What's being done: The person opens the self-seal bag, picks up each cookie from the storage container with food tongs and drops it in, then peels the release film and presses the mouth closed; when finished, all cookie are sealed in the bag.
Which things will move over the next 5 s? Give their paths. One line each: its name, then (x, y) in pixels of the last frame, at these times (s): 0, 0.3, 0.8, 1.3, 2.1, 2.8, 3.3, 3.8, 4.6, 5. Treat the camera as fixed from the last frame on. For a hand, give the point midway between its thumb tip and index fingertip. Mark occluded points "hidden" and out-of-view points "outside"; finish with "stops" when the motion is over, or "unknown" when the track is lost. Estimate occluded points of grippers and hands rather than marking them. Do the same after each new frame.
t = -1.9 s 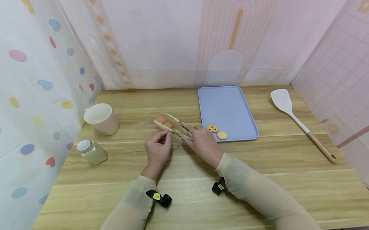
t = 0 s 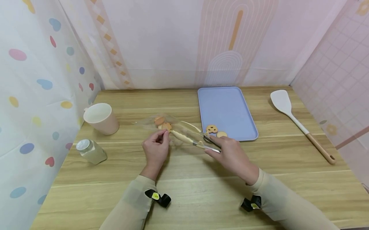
yellow-tipped food tongs: (198, 138) (213, 139) (234, 133) (236, 135) (237, 132) (239, 133) (240, 133) (239, 132) (236, 132) (225, 133)
chocolate chip cookie: (212, 129) (212, 129) (212, 129) (212, 129) (215, 126) (217, 125) (219, 124) (219, 124) (215, 123) (204, 124)
right hand: (198, 142) (213, 143) (233, 136) (234, 137) (234, 133) (236, 135) (237, 135) (237, 135) (234, 135) (226, 137)

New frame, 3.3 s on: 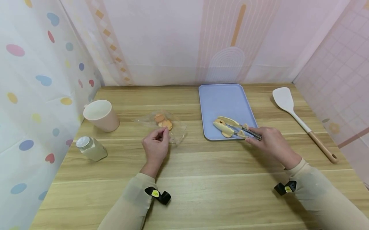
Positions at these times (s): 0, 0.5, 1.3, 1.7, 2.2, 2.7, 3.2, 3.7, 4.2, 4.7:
yellow-tipped food tongs: (240, 131) (240, 131) (237, 130) (226, 132) (209, 135) (200, 133) (196, 131) (188, 129) (181, 128) (177, 126)
chocolate chip cookie: (220, 122) (220, 122) (215, 121) (204, 122) (187, 128) (179, 127) (175, 126) (169, 123) (163, 122) (159, 120)
right hand: (238, 133) (238, 133) (235, 133) (226, 136) (210, 139) (201, 135) (196, 134) (187, 131) (179, 130) (174, 129)

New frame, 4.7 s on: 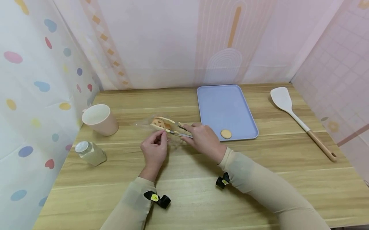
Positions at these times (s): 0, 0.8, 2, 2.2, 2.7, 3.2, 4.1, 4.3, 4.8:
yellow-tipped food tongs: (176, 128) (177, 129) (199, 136) (208, 135) (237, 130) (249, 133) (250, 128) stops
plain round cookie: (226, 134) (226, 134) (226, 134) (226, 134) (226, 134) (226, 134) (230, 128) (229, 126) (228, 123)
right hand: (173, 132) (174, 131) (198, 140) (207, 140) (236, 133) (248, 136) (248, 129) (247, 128) (249, 130)

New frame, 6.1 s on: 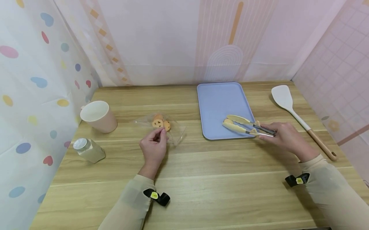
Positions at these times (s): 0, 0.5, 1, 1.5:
yellow-tipped food tongs: (251, 128) (249, 128) (239, 129) (222, 131)
plain round cookie: (228, 122) (225, 122) (214, 123) (196, 127)
right hand: (250, 130) (248, 130) (239, 132) (223, 134)

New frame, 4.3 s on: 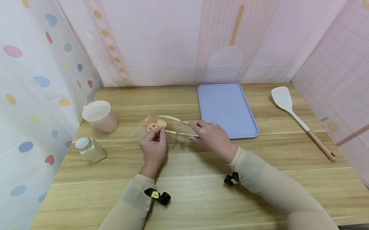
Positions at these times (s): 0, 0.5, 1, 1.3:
yellow-tipped food tongs: (182, 128) (184, 128) (188, 129) (194, 130)
right hand: (181, 131) (183, 131) (187, 131) (192, 133)

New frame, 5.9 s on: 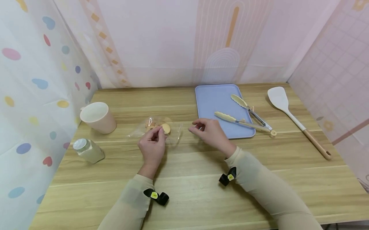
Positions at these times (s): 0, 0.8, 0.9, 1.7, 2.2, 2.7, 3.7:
clear self-seal bag: (157, 127) (160, 128) (161, 128) (168, 132) (174, 129) stops
chocolate chip cookie: (150, 128) hidden hidden (162, 135) hidden hidden hidden
plain round cookie: (166, 128) (169, 129) (169, 129) (173, 128) (177, 127) hidden hidden
left hand: (154, 128) (158, 129) (158, 129) (154, 108) (170, 127) (173, 129) (165, 125)
right hand: (182, 127) (169, 133) (170, 132) (174, 125) (176, 122) (177, 123) (167, 126)

